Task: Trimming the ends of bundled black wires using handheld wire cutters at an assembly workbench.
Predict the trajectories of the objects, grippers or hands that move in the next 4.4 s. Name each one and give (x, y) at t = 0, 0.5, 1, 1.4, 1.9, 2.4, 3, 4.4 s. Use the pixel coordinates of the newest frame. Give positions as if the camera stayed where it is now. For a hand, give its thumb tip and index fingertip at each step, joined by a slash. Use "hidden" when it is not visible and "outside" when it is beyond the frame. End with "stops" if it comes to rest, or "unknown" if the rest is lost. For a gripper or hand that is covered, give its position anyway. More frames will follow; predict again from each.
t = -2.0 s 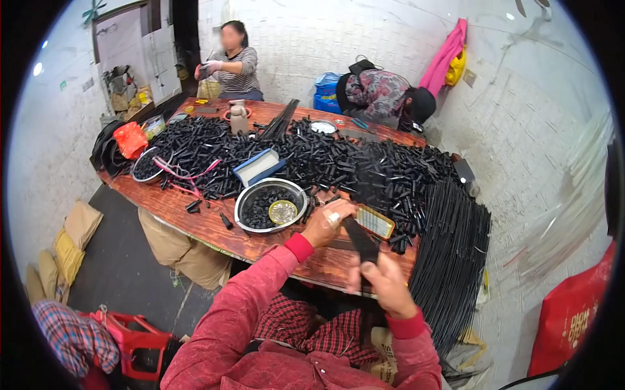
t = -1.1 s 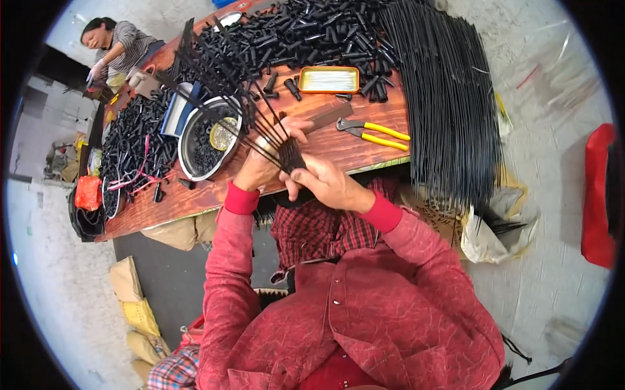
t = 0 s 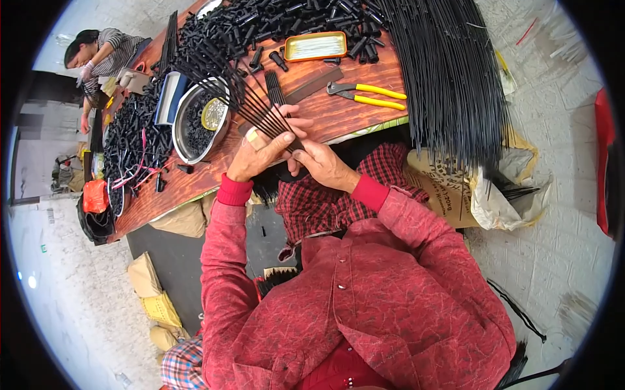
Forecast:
bundle of black umbrella ribs: (284, 136) (288, 133) (292, 132) (291, 130) (284, 121) (268, 122) (274, 120) (264, 119)
left hand: (291, 136)/(298, 119) (306, 143)/(306, 144) (317, 148)/(315, 145) (316, 150)/(317, 146) (315, 149)/(310, 134) (259, 128)/(265, 97) (272, 131)/(279, 110) (271, 120)/(276, 104)
right hand: (295, 152)/(289, 156) (310, 164)/(306, 165) (320, 159)/(318, 156) (334, 170)/(336, 160) (284, 144)/(281, 133) (273, 142)/(276, 129) (283, 148)/(287, 129) (302, 36)/(302, 33)

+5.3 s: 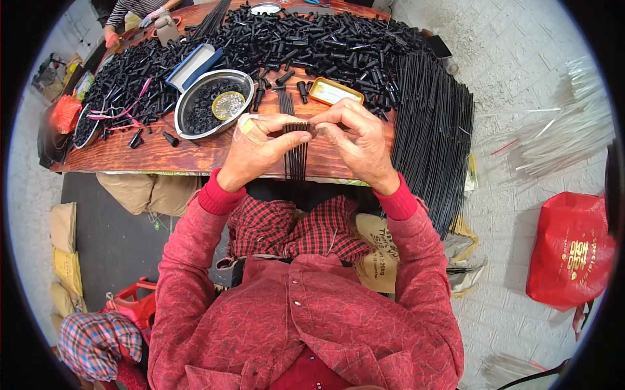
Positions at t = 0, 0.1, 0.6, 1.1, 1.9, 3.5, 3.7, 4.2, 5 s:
bundle of black umbrella ribs: (296, 136) (296, 136) (296, 136) (296, 136) (300, 155) (292, 157) (291, 163) (292, 131) (291, 139)
thin silver wire pin: (317, 128) (317, 127) (314, 129) (309, 130) hidden (306, 147) (306, 156) (310, 184) (317, 184)
left hand: (303, 137)/(306, 128) (303, 136)/(306, 127) (306, 141)/(307, 130) (309, 144)/(311, 133) (314, 141)/(322, 126) (300, 183)/(307, 146) (302, 186)/(308, 143) (301, 185)/(304, 139) (306, 184)/(302, 139)
right hand: (322, 128)/(317, 120) (321, 128)/(318, 120) (326, 131)/(320, 122) (320, 131)/(320, 123) (311, 128)/(308, 117) (321, 96)/(320, 82) (325, 107)/(324, 102) (333, 97)/(334, 96) (337, 90)/(339, 89)

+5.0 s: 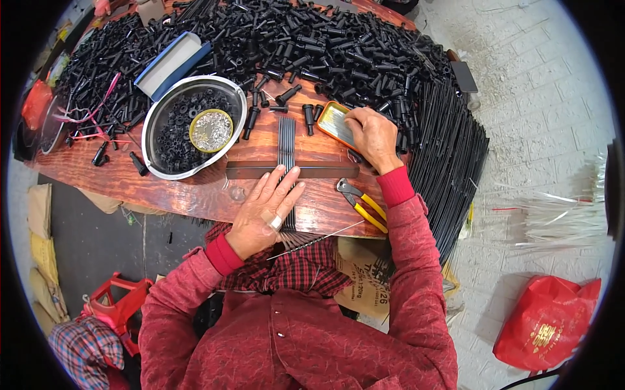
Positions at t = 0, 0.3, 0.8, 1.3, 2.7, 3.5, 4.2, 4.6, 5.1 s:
bundle of black umbrella ribs: (288, 180) (288, 184) (287, 188) (288, 187) (287, 187) (287, 190) (288, 192) (288, 190) (284, 247)
thin silver wire pin: (314, 241) (319, 247) (319, 261) (317, 265) (312, 263) (314, 270) (314, 273) (318, 247) (306, 320)
left hand: (302, 237)/(302, 184) (302, 233)/(302, 184) (303, 233)/(302, 184) (303, 234)/(302, 184) (305, 235)/(302, 186) (305, 235)/(303, 185) (301, 223)/(304, 184) (304, 234)/(304, 184) (299, 269)/(300, 224)
right hand: (351, 120)/(353, 119) (335, 122)/(333, 119) (317, 125)/(305, 117) (314, 124)/(303, 117) (305, 123)/(296, 115) (303, 122)/(295, 116) (312, 122)/(306, 114) (303, 123)/(303, 115) (356, 155)/(353, 147)

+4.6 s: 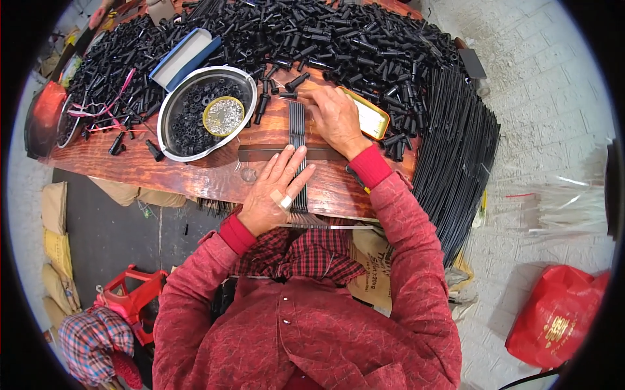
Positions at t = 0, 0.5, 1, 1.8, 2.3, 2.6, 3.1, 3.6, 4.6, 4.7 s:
bundle of black umbrella ribs: (298, 171) (294, 228) (296, 236) (294, 235) (294, 237) hidden hidden hidden hidden hidden
thin silver wire pin: (327, 227) (314, 303) (314, 315) (307, 319) (311, 322) hidden hidden hidden hidden hidden
left hand: (314, 215)/(313, 165) (309, 251)/(309, 205) (310, 253)/(309, 209) stops
right hand: (311, 107)/(311, 99) (363, 136)/(360, 128) (353, 108)/(355, 106) (330, 132)/(320, 131) (328, 136)/(315, 134) (326, 136)/(310, 135) (320, 136)/(309, 133) stops

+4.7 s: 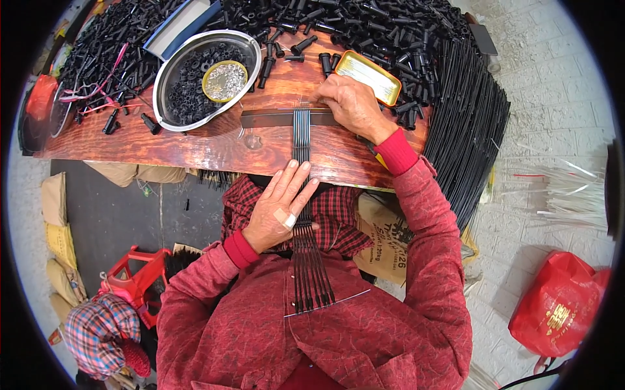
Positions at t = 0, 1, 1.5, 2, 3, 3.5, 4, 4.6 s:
bundle of black umbrella ribs: hidden hidden (303, 211) (303, 210) (307, 182) (426, 261) (367, 230) (311, 250)
thin silver wire pin: hidden hidden (326, 307) (323, 295) (314, 218) hidden hidden hidden
thin silver wire pin: (309, 101) (306, 102) (304, 102) hidden hidden hidden hidden (282, 290)
right hand: (327, 98)/(317, 100) (322, 98)/(319, 98) (313, 99)/(310, 95) (314, 98)/(311, 95) (304, 244)/(304, 235) (503, 229)/(467, 198) (442, 128)/(426, 132) (370, 224)/(387, 194)

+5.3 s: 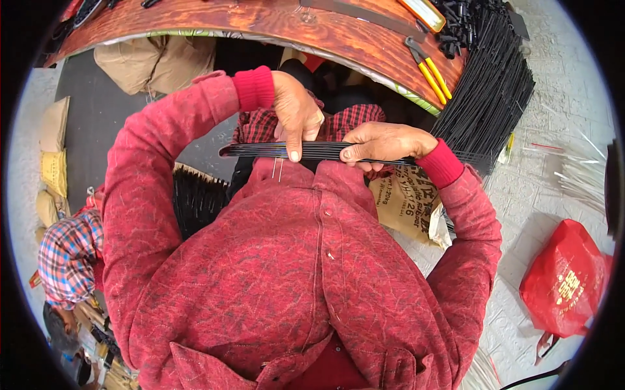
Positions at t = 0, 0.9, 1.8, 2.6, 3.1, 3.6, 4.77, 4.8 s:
bundle of black umbrella ribs: (327, 151) outside (379, 39) (392, 100) (360, 182) (321, 190) (352, 165) (353, 164)
left hand: (287, 165)/(289, 160) outside (392, 24)/(396, 34) (397, 40)/(403, 49) (402, 97)/(405, 102) (363, 60)/(374, 82) outside outside
right hand: (341, 157)/(355, 167) (325, 11)/(319, 12) outside/(392, 3) (484, 113)/(436, 90) (368, 127)/(357, 96) (344, 82)/(328, 73) (374, 85)/(357, 86) (374, 87)/(357, 87)

